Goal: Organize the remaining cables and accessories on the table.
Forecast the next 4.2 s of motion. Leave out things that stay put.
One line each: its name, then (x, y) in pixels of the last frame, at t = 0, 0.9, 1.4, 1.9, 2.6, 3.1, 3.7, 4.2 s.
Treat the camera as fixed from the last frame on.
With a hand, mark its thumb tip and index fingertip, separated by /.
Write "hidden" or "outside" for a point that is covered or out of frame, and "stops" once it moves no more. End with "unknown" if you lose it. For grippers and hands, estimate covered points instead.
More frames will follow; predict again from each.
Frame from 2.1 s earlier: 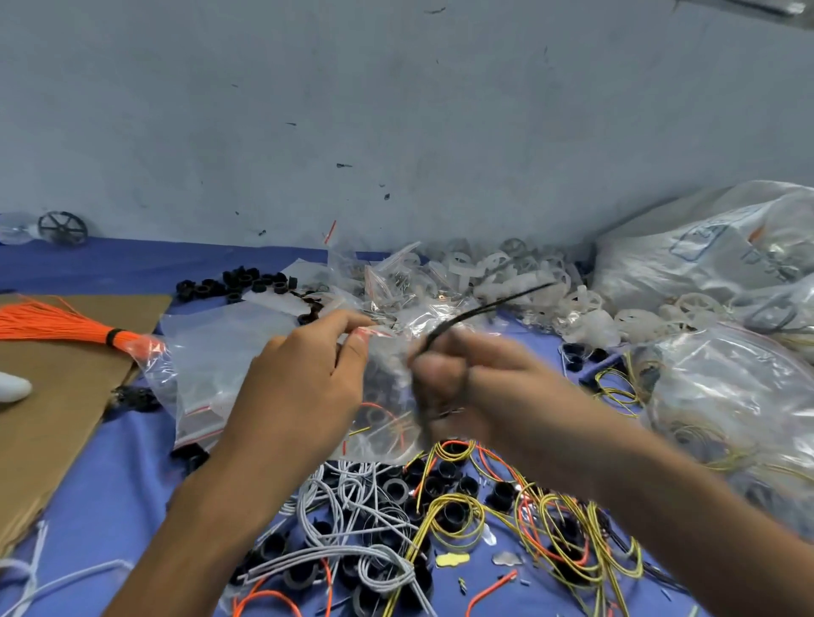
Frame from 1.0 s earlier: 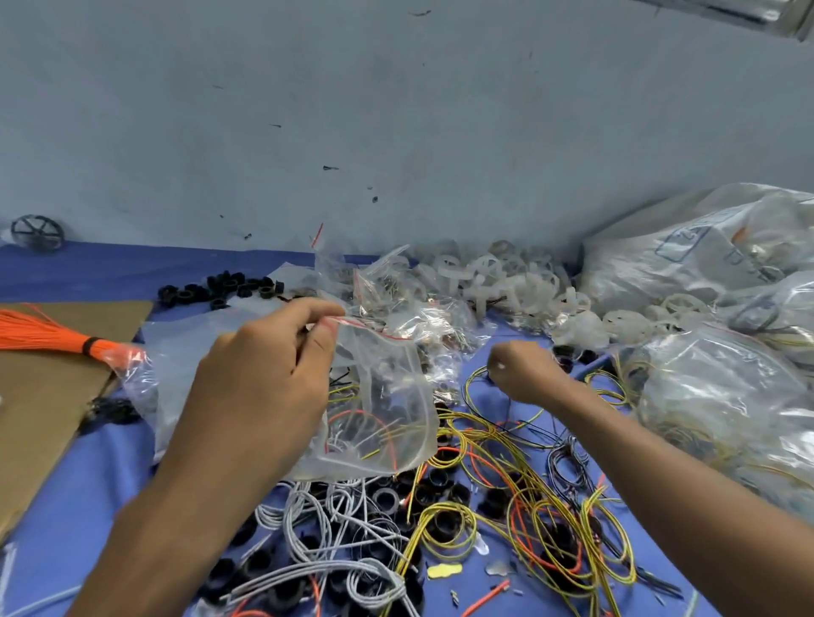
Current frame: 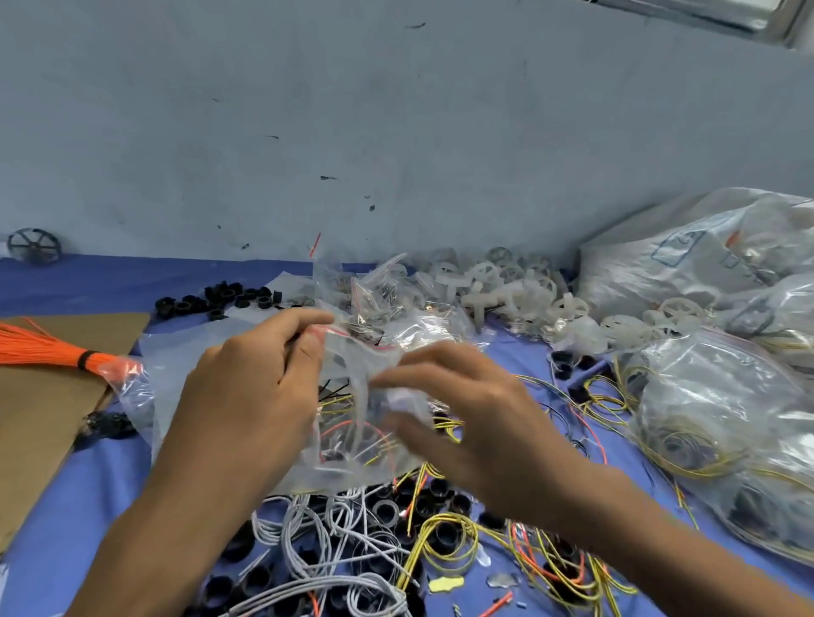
clear zip bag with red strip: (356, 417) (357, 407) (360, 407) (349, 430) (355, 430) (350, 440) (260, 399) (294, 391)
pair of white plastic wheels: (581, 335) (572, 328) (592, 278) (446, 357) (368, 409) (333, 468) (182, 490) (234, 447)
left hand: (316, 326)/(339, 319) (295, 325)/(311, 313) (316, 324)/(336, 322) (340, 333)/(353, 329) (351, 335)/(363, 321) (337, 325)/(356, 312) (161, 227)/(208, 232) (233, 262)/(261, 268)
right hand: (385, 414)/(371, 382) (583, 343)/(579, 328) (597, 280)/(599, 261) (456, 386)/(428, 365) (412, 417)/(395, 410) (374, 408)/(369, 351) (381, 209)/(378, 229) (424, 341)/(421, 341)

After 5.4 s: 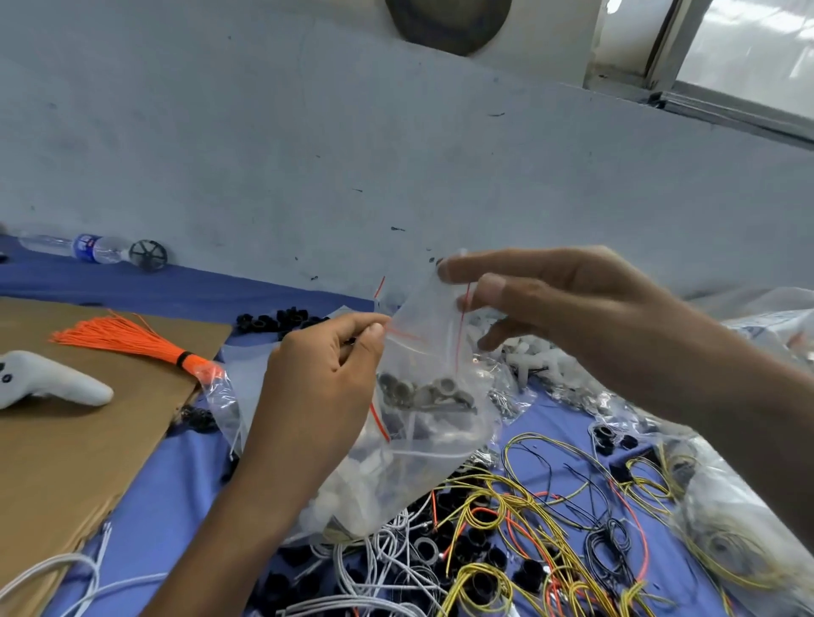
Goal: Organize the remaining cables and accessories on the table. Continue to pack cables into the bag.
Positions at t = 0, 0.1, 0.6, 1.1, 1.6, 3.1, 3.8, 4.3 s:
clear zip bag with red strip: (401, 445) (399, 441) (417, 425) (455, 400) (460, 478) (456, 486) (452, 491) (453, 498)
pair of white plastic wheels: (350, 490) (352, 488) (396, 474) (432, 448) (431, 516) (423, 521) (422, 521) (421, 534)
small packet of metal parts: (430, 375) (437, 409) (430, 388) hidden hidden hidden hidden hidden
left hand: (380, 325)/(400, 336) (378, 324)/(401, 332) (436, 396)/(431, 348) (415, 346)/(413, 334) (408, 369)/(407, 355) (425, 385)/(425, 378) (438, 394)/(419, 399) (463, 407)/(451, 413)
right hand: (483, 298)/(446, 282) (446, 364)/(412, 357) (451, 319)/(446, 333) (544, 310)/(517, 302) (537, 383)/(516, 377) (453, 391)/(462, 391) (495, 401)/(507, 401) (512, 406)/(507, 400)

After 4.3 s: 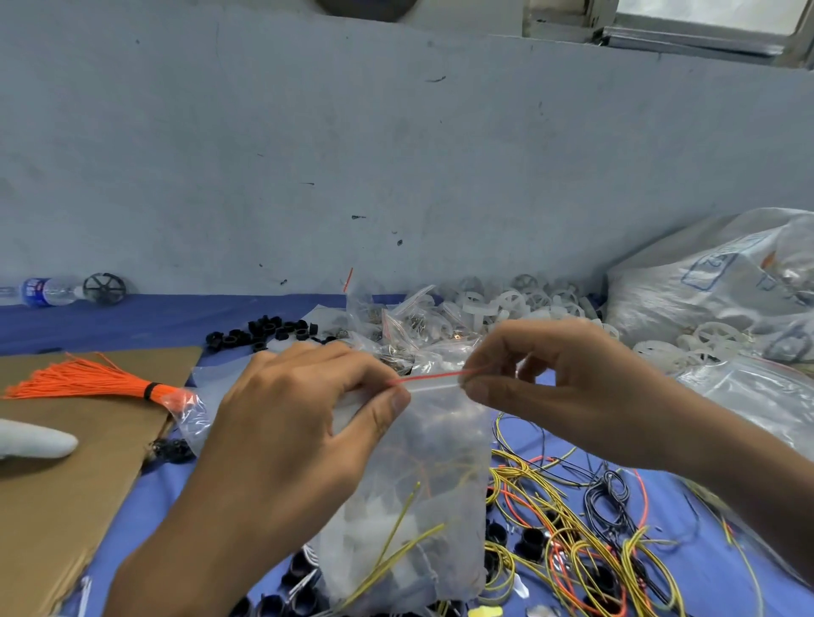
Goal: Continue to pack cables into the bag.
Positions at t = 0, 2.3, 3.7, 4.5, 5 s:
clear zip bag with red strip: (413, 496) (722, 443) stops
clear zip bag with red strip: hidden (282, 404) (373, 443) (354, 426) (369, 424)
left hand: (410, 398)/(402, 406) (287, 434)/(288, 421) (373, 414)/(366, 418) (316, 375)/(343, 365) (338, 383)/(361, 371)

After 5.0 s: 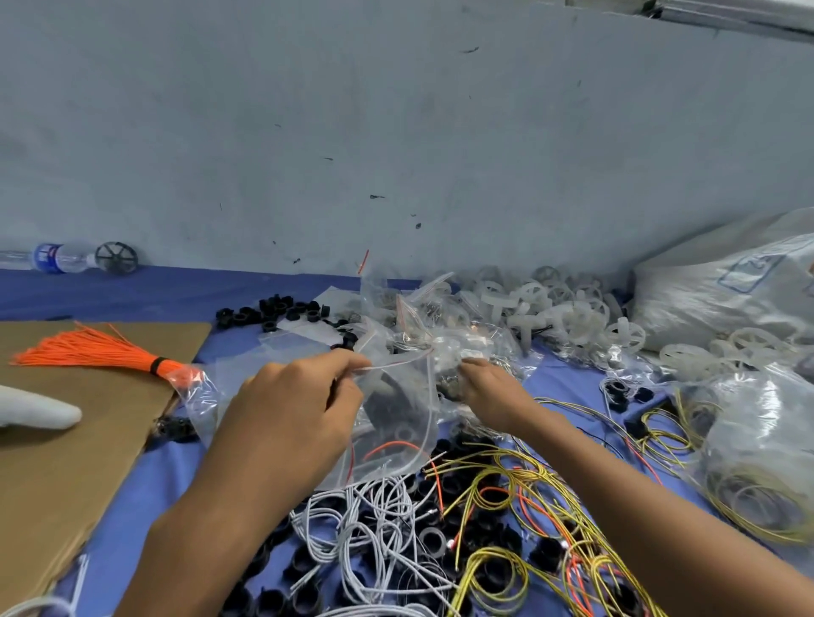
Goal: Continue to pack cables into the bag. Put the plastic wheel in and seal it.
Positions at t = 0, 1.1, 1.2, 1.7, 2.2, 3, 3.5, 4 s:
clear zip bag with red strip: (384, 420) (414, 392) (387, 443) (409, 439) (396, 439) (392, 462) (409, 473) (419, 485)
small packet of metal parts: (458, 375) (428, 456) (423, 471) (392, 464) (377, 469) (377, 485) (398, 497) (409, 500)
coiled yellow cable: (490, 490) (490, 490) (490, 490) (488, 499) (500, 504) (620, 402) (731, 350) (801, 300)
left hand: (352, 373)/(377, 362) (394, 365)/(417, 347) (367, 349)/(389, 336) (378, 357)/(406, 351) (369, 341)/(397, 337) (373, 360)/(403, 363) (395, 369)/(422, 372) (402, 379)/(423, 362)
right hand: (466, 379)/(465, 385) (387, 437)/(373, 435) (401, 399)/(372, 399) (499, 474)/(468, 462) (499, 484)/(487, 472) (600, 387)/(601, 379) (694, 318)/(714, 306) (749, 289)/(760, 272)

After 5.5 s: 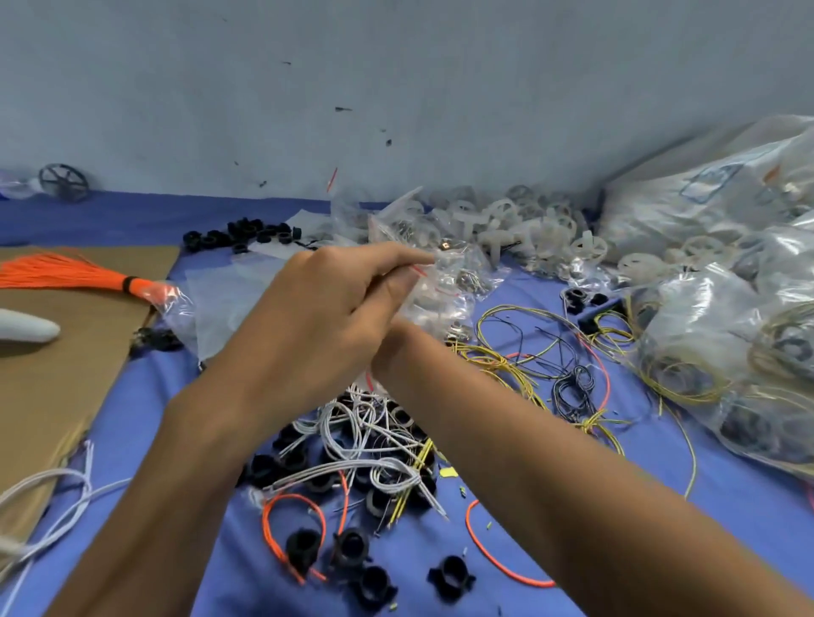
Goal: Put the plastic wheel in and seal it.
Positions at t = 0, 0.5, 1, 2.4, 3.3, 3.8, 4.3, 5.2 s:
clear zip bag with red strip: (420, 305) (409, 294) (355, 287) (399, 349) (383, 302) (394, 302) (414, 319) (392, 362)
coiled yellow cable: hidden hidden (338, 328) hidden (382, 322) (380, 318) (408, 345) hidden
coiled black cable: hidden hidden hidden hidden (578, 379) (645, 244) (455, 214) (392, 313)
left hand: (417, 265)/(443, 248) (388, 239)/(416, 241) (287, 188)/(317, 194) (388, 238)/(417, 238) (336, 206)/(361, 207) (348, 214)/(376, 214) (383, 231)/(403, 231) (390, 234)/(413, 234)

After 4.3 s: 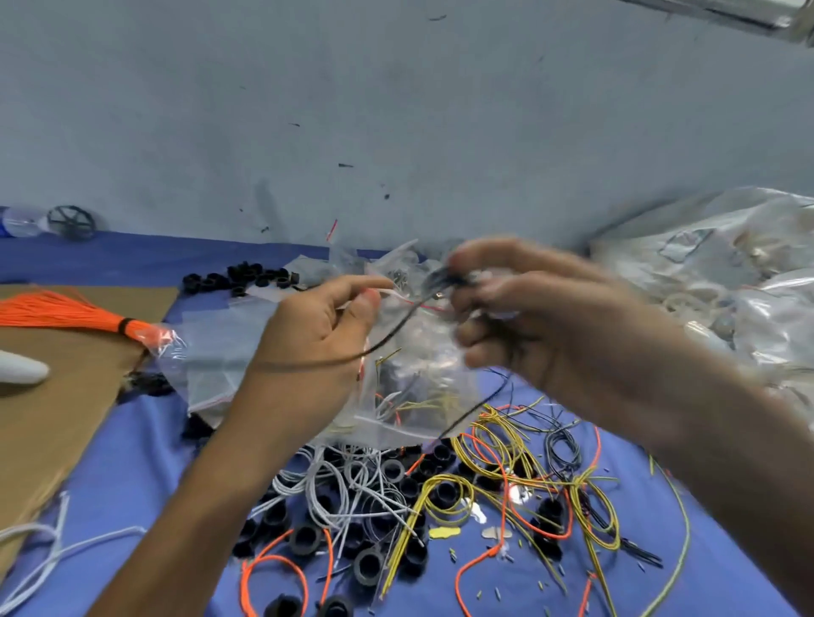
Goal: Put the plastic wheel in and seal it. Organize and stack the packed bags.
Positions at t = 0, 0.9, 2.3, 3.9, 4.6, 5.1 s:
clear zip bag with red strip: (407, 375) (385, 418) (362, 344) hidden hidden (401, 367)
coiled yellow cable: (401, 401) hidden (338, 411) hidden hidden hidden
coiled black cable: (448, 286) (387, 369) hidden hidden hidden hidden
left hand: (380, 291)/(399, 291) (387, 296)/(409, 294) (302, 259)/(328, 263) unknown
right hand: (476, 308)/(447, 275) (409, 350)/(376, 353) (461, 267)/(443, 281) unknown

